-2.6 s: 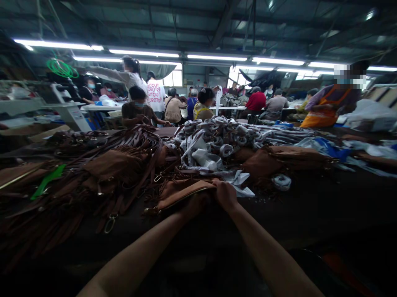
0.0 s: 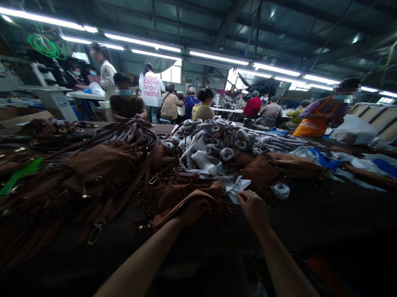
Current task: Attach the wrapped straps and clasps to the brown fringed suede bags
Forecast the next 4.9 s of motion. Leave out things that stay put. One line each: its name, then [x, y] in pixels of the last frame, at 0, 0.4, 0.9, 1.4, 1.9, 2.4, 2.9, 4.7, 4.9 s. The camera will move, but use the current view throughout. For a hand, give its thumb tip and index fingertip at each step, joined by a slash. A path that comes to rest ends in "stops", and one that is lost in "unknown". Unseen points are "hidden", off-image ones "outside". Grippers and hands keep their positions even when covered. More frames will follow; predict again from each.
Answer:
brown fringed suede bag: [185, 200] [185, 202] [186, 201] [186, 201] [186, 200] [184, 201] [185, 201] [190, 210] [187, 207]
left hand: [209, 209]/[211, 208] [210, 209]/[211, 208] [208, 209]/[212, 206] [206, 208]/[211, 206] [207, 204]/[210, 203] [209, 193]/[210, 198] [206, 202]/[210, 201] [183, 180]/[180, 179] [185, 179]/[182, 179]
right hand: [237, 194]/[237, 195] [221, 184]/[221, 185] [215, 210]/[211, 208] [215, 210]/[213, 207] [211, 208]/[211, 204] [211, 201]/[210, 199] [213, 190]/[213, 189] [211, 192]/[208, 193] [210, 192]/[209, 191]

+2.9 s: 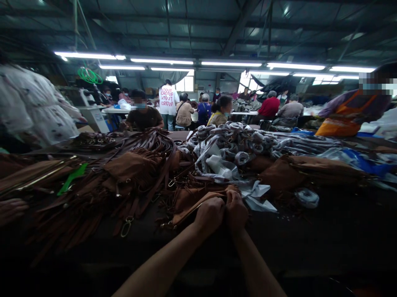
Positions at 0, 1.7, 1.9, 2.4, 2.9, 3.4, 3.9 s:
brown fringed suede bag: [202, 203] [206, 213] [204, 209] [203, 211] [204, 210] [205, 212] [206, 208]
coiled strap in white wrapping: hidden [192, 189] [197, 189] [190, 188] [200, 183] [213, 187] [213, 187]
left hand: [223, 205]/[226, 204] [200, 183]/[196, 182] [201, 182]/[198, 182] [219, 191]/[219, 180] [210, 170]/[207, 177] [216, 175]/[215, 180] [217, 183]/[217, 182]

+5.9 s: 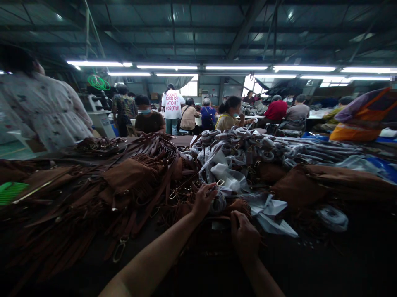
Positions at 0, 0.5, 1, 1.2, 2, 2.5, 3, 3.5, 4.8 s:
coiled strap in white wrapping: [218, 201] [219, 202] [217, 202] [217, 202] [228, 203] [230, 207] [230, 206] [215, 209] [215, 210]
left hand: [216, 191]/[216, 184] [220, 194]/[216, 194] [216, 193]/[217, 190] [216, 193]/[218, 192] [234, 212]/[235, 210] [234, 217]/[240, 213] [240, 217]/[238, 214] [242, 222]/[243, 223] [244, 216]/[243, 215]
right hand: [232, 215]/[233, 213] [233, 216]/[233, 213] [232, 216]/[233, 213] [232, 216]/[233, 213] [236, 214]/[232, 213] [239, 214]/[234, 211] [238, 216]/[233, 216] [256, 242]/[253, 248] [254, 207]/[245, 206]

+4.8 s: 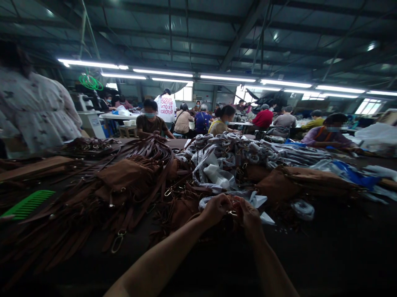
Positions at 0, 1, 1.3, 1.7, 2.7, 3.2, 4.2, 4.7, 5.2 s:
brown fringed suede bag: [200, 219] [201, 219] [200, 220] [201, 220] [202, 221] [202, 225] [214, 210] [209, 215] [200, 215]
coiled strap in white wrapping: [207, 203] [207, 203] [206, 204] [207, 203] [217, 205] [213, 206] hidden hidden hidden
left hand: [231, 206]/[231, 206] [231, 207]/[230, 203] [230, 209]/[228, 204] [229, 210]/[229, 207] [223, 203]/[224, 200] [213, 211]/[214, 202] [209, 223]/[210, 214] [173, 256]/[176, 244] [159, 228]/[162, 226]
right hand: [239, 198]/[233, 199] [234, 207]/[232, 207] [234, 208]/[232, 208] [234, 210]/[231, 211] [232, 210]/[230, 211] [220, 216]/[214, 203] [223, 225]/[215, 221] [177, 259]/[185, 262] [223, 235]/[224, 241]

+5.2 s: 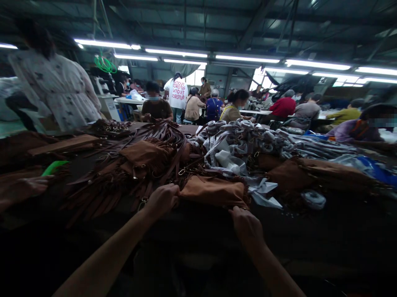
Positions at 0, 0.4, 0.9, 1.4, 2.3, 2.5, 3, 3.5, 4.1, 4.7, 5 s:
short brown strap with gold clasps: [214, 172] [214, 172] [214, 172] [214, 172] [214, 172] [209, 170] [213, 170] [220, 146] [257, 198] [272, 221] [271, 218]
left hand: [176, 198]/[179, 197] [177, 206]/[179, 199] [220, 210]/[227, 195] [220, 207]/[226, 193] [210, 188]/[211, 182] [185, 169]/[187, 167] [200, 167]/[204, 165] [215, 151]/[214, 149] [270, 194]/[267, 199] [300, 220]/[286, 217] [283, 208]/[275, 211]
right hand: [232, 210]/[233, 215] [245, 215]/[246, 217] [247, 209]/[241, 201] [248, 208]/[243, 200] [246, 207]/[241, 199] [245, 205]/[241, 199] [245, 203]/[242, 200] [245, 203]/[242, 199] [270, 218]/[270, 210] [281, 225]/[275, 230] [277, 221]/[272, 211]

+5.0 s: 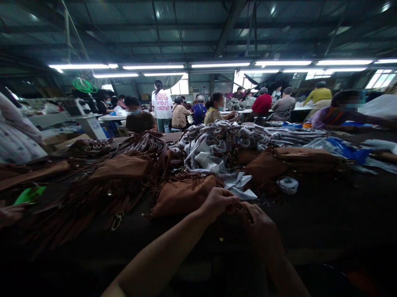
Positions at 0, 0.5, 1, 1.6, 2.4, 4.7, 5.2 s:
short brown strap with gold clasps: [242, 210] [229, 217] [233, 221] [230, 225] [223, 201] hidden hidden
left hand: [242, 197]/[240, 202] [219, 202]/[220, 205] [237, 213]/[233, 221] [230, 212]/[229, 225] [220, 202]/[220, 203] [139, 196]/[137, 199] [132, 180]/[134, 172]
right hand: [240, 212]/[239, 203] [243, 225]/[240, 220] [237, 220]/[233, 215] [235, 224]/[231, 220] [227, 199]/[224, 195] unknown

